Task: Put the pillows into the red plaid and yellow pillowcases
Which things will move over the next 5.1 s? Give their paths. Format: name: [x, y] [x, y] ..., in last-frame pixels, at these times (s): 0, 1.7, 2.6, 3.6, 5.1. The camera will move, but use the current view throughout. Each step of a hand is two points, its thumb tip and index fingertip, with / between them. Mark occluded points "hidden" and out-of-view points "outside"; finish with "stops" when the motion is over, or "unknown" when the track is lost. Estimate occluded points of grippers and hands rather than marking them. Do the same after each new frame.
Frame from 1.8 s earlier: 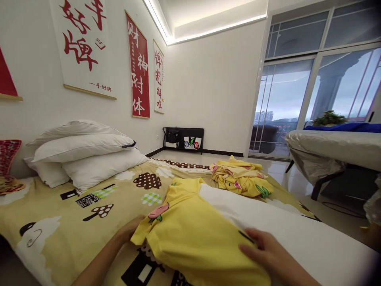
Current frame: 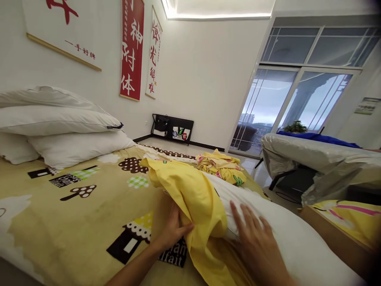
yellow cartoon pillowcase: [190, 203] [177, 212] [166, 205] [158, 185] [150, 189]
white pillow with navy trim: [271, 234] hidden [271, 249] [260, 208] [263, 214]
left hand: [193, 224]/[183, 197] [231, 236]/[228, 250] [151, 168]/[150, 169] [142, 177]/[143, 181] [165, 143]/[163, 152]

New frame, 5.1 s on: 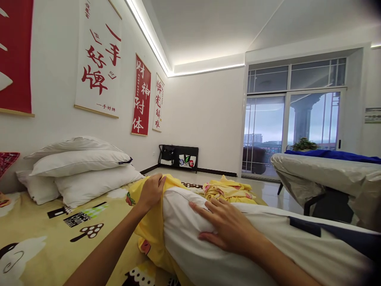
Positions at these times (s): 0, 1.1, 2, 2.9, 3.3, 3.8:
yellow cartoon pillowcase: [152, 222] [160, 194] [172, 194] [185, 201] [182, 197] [180, 207]
white pillow with navy trim: [250, 242] [240, 212] [253, 217] [257, 218] [245, 218] [243, 216]
left hand: [164, 178]/[163, 185] [183, 178]/[184, 180] [211, 191]/[212, 192] [232, 217]/[229, 220] [199, 224]/[200, 224] [148, 173]/[145, 181]
right hand: [199, 237]/[190, 205] [200, 216]/[193, 192] [225, 205]/[221, 197] [222, 174]/[217, 170] [193, 180]/[196, 182] [204, 179]/[210, 186]

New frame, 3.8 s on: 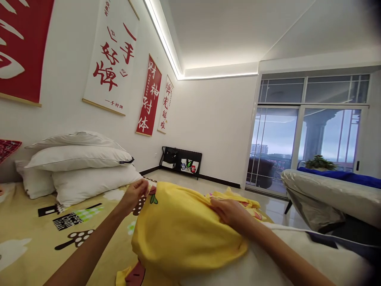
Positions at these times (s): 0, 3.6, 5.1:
yellow cartoon pillowcase: [185, 230] [204, 226] [176, 221]
white pillow with navy trim: [268, 258] hidden [267, 271]
left hand: [149, 182]/[145, 190] [188, 211]/[188, 199] [143, 185]/[144, 184]

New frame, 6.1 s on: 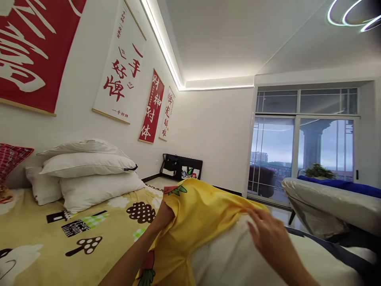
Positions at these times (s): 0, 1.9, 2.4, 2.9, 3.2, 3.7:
yellow cartoon pillowcase: [196, 218] [183, 235] [175, 216] [164, 212] [173, 204] [173, 223]
white pillow with navy trim: [250, 258] outside outside [225, 268] [233, 258] [239, 264]
left hand: [183, 200]/[183, 193] [171, 221]/[163, 212] [151, 200]/[144, 204] [145, 200]/[136, 201] [160, 191]/[154, 184] [194, 240]/[195, 237]
right hand: [250, 221]/[243, 212] [224, 218]/[226, 213] [254, 225]/[245, 212] [235, 205]/[237, 206] [241, 203]/[240, 202] [215, 276]/[212, 245]

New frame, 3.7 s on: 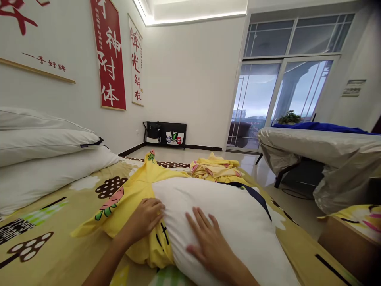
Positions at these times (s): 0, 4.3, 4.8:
yellow cartoon pillowcase: [137, 203] [156, 214] [165, 242]
white pillow with navy trim: [214, 226] outside outside
left hand: [164, 214]/[167, 209] [168, 242]/[178, 241] outside

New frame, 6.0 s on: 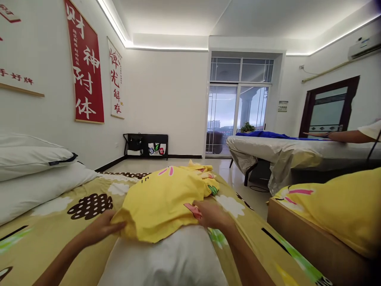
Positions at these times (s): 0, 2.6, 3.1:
yellow cartoon pillowcase: [167, 199] [158, 216] [160, 192]
right hand: [197, 230]/[191, 218] [200, 235]/[192, 236] [200, 175]/[198, 175]

